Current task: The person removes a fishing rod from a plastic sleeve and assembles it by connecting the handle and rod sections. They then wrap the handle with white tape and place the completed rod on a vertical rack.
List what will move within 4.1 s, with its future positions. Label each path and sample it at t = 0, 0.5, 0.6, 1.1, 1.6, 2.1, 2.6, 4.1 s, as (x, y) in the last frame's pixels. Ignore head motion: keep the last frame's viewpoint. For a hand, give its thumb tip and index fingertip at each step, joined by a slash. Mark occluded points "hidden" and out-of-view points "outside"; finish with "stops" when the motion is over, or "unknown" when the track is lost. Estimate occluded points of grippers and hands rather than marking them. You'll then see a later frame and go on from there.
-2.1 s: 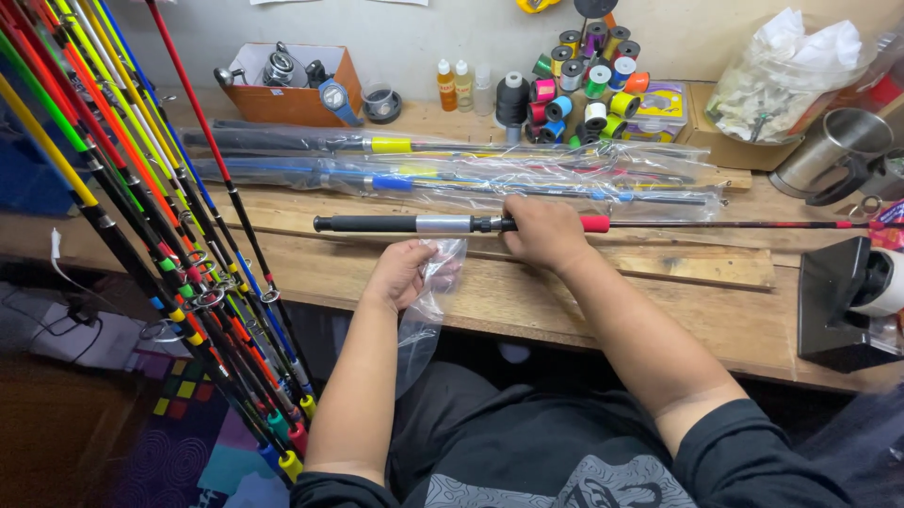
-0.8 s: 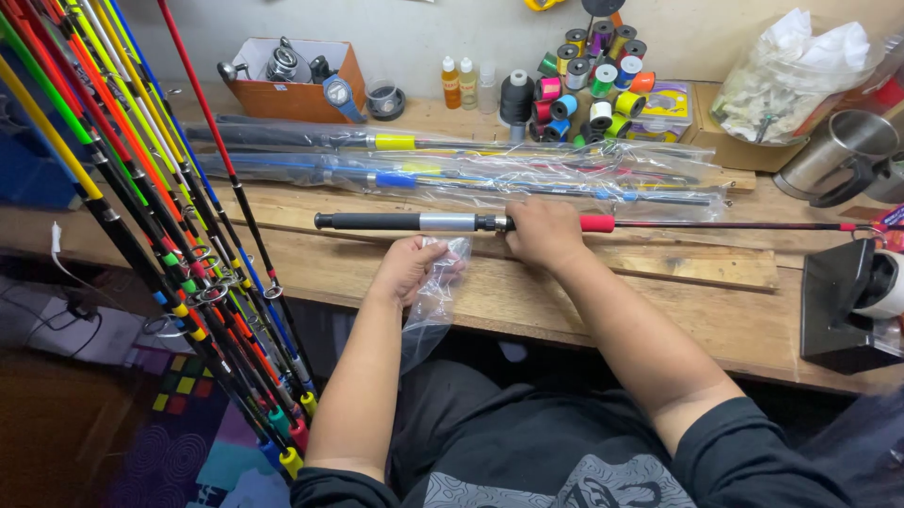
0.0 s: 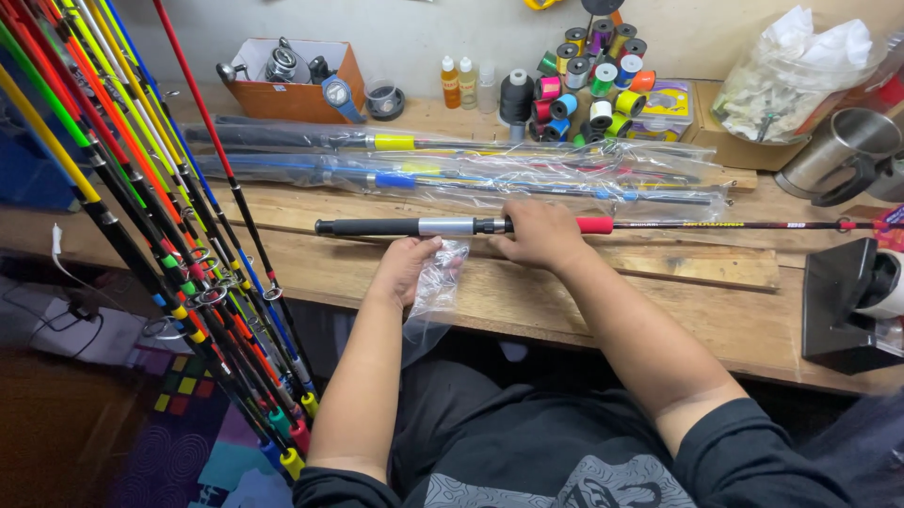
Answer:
left hand: (448, 241)/(447, 246) (456, 246)/(448, 250) (454, 249)/(451, 247) (459, 270)/(453, 251) (460, 262)/(454, 257) (454, 257)/(452, 255) (452, 251)/(453, 249) (447, 259)/(446, 257)
right hand: (493, 240)/(506, 219) (510, 228)/(515, 209) (513, 229)/(520, 208) (514, 225)/(521, 207) (511, 222)/(516, 207) (517, 233)/(525, 211) (510, 227)/(519, 210) (510, 238)/(519, 214)

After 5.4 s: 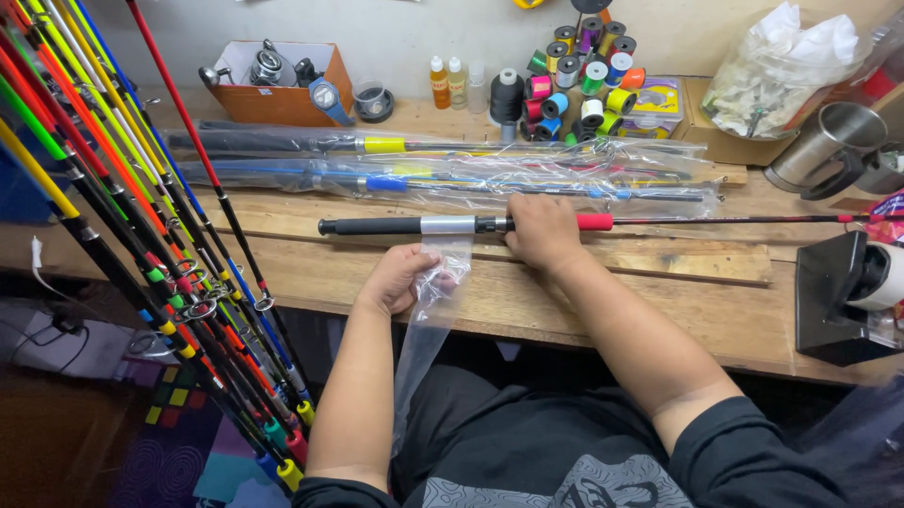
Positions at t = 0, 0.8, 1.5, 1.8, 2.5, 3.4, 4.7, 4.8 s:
clear plastic wrapping strip: (431, 306) (430, 317) (432, 323) (434, 323) (447, 320) (440, 306) (435, 286) (434, 286)

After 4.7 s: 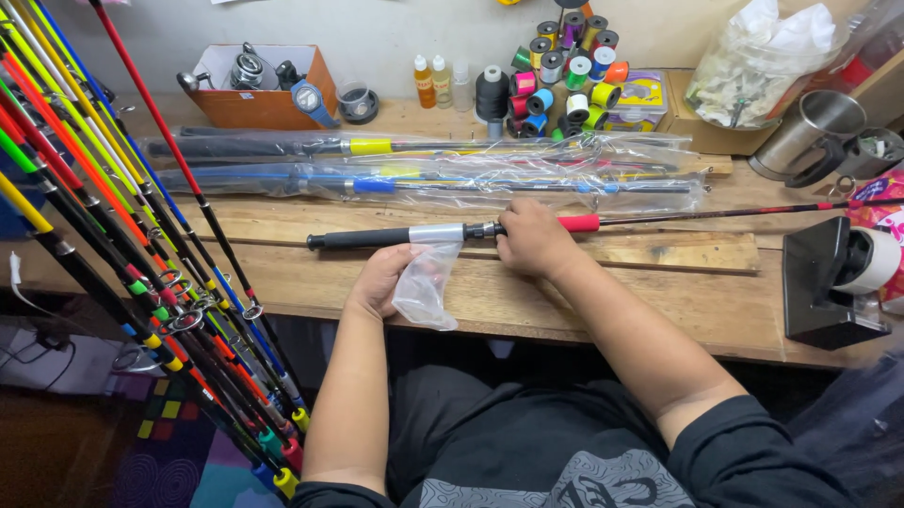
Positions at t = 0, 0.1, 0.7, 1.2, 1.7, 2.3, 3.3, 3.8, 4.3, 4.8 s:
clear plastic wrapping strip: (427, 284) (426, 283) (423, 279) (429, 277) (432, 269) (443, 272) (442, 248) (441, 247) (442, 250) (443, 255)
left hand: (423, 255)/(431, 252) (426, 256)/(433, 253) (439, 266)/(435, 261) (428, 270)/(431, 252) (427, 278)/(416, 235) (444, 282)/(434, 262) (446, 284)/(438, 279) (463, 290)/(439, 275) (458, 306)/(440, 290) (455, 307)/(450, 307)
right hand: (499, 238)/(507, 226) (501, 238)/(506, 224) (500, 238)/(504, 216) (504, 231)/(508, 211) (510, 223)/(514, 202) (510, 223)/(510, 204) (501, 225)/(493, 203) stops

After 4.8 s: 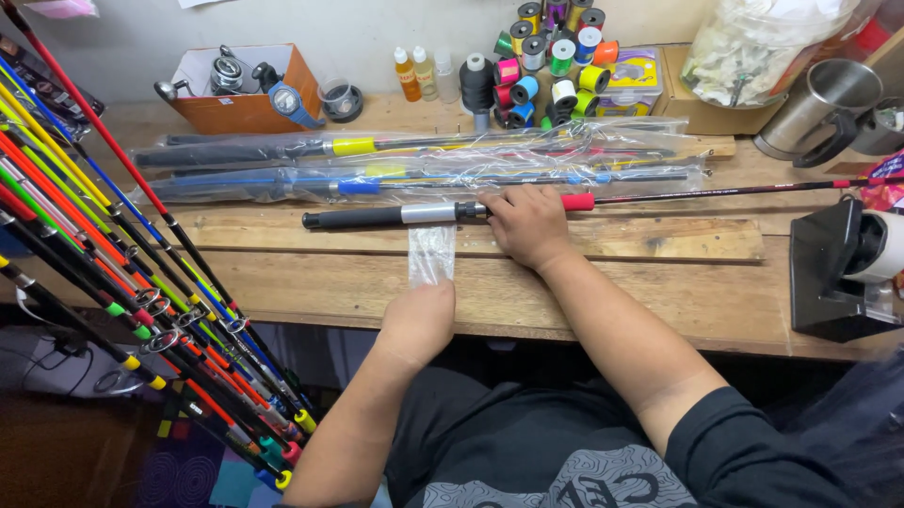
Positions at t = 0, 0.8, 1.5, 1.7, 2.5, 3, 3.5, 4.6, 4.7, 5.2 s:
clear plastic wrapping strip: (431, 257) (433, 241) (433, 248) (434, 247) (448, 272) (442, 280) (444, 278) (451, 262) stops
left hand: (445, 308)/(442, 308) (489, 302)/(456, 250) (496, 307)/(455, 254) (495, 307)/(454, 255) (449, 250)/(445, 237) (437, 232)/(438, 211) (443, 237)/(435, 213) stops
right hand: (490, 219)/(484, 199) (489, 217)/(485, 195) (497, 222)/(502, 210) (496, 226)/(501, 206) (490, 223)/(502, 210) (493, 231)/(497, 211) (496, 228)/(497, 213) (509, 225)/(502, 209) (498, 232)/(495, 206) (511, 221)/(503, 215)

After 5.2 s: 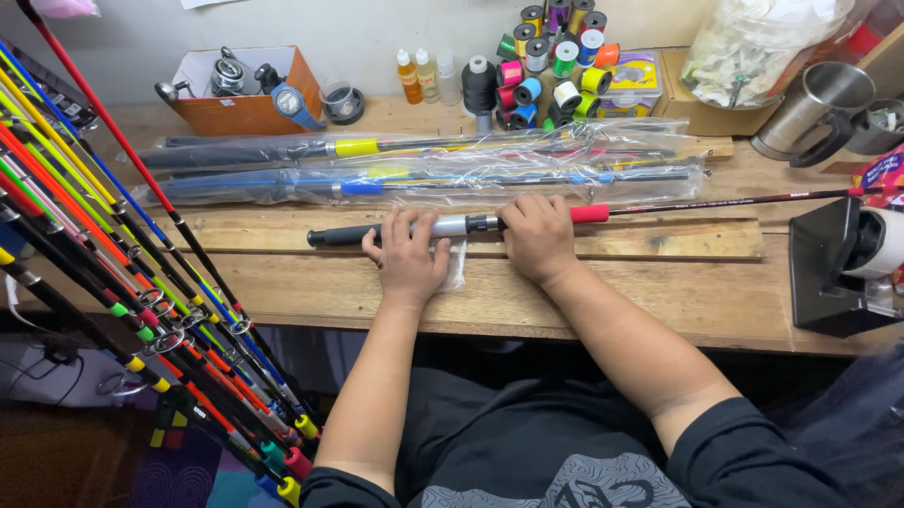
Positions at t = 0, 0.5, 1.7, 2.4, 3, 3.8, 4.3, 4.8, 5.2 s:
clear plastic wrapping strip: (455, 260) (454, 256) (453, 240) (451, 227) (456, 237) (467, 245) stops
left hand: (445, 241)/(435, 215) (444, 240)/(435, 217) (434, 239)/(430, 211) (437, 246)/(436, 219) (451, 256)/(443, 236) (462, 265)/(464, 243) (473, 268)/(467, 240) (477, 263)/(468, 236) (469, 249)/(465, 241)
right hand: (513, 223)/(505, 217) (505, 233)/(501, 211) (515, 220)/(509, 208) (514, 220)/(512, 209) (515, 234)/(515, 222) (510, 245)/(512, 233) (522, 244)/(510, 230) (502, 254)/(510, 232) (497, 250)/(502, 230)

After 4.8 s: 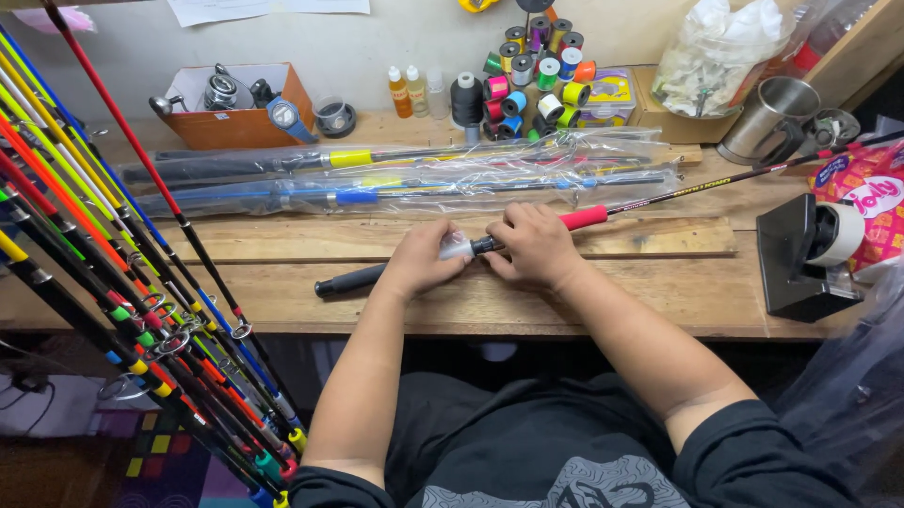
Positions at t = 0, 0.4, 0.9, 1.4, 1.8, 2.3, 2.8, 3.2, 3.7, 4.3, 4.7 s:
left hand: (468, 264)/(457, 239) (459, 251)/(455, 243) (454, 249)/(453, 237) (453, 256)/(448, 238) (433, 253)/(436, 239) (446, 264)/(439, 241) (435, 248)/(426, 250) (443, 263)/(433, 249) (433, 252)/(426, 248) (437, 257)/(432, 251) (433, 260)/(431, 258)
right hand: (491, 255)/(499, 233) (486, 251)/(491, 232) (477, 225)/(479, 226) (470, 243)/(473, 243) (472, 240)/(477, 242) stops

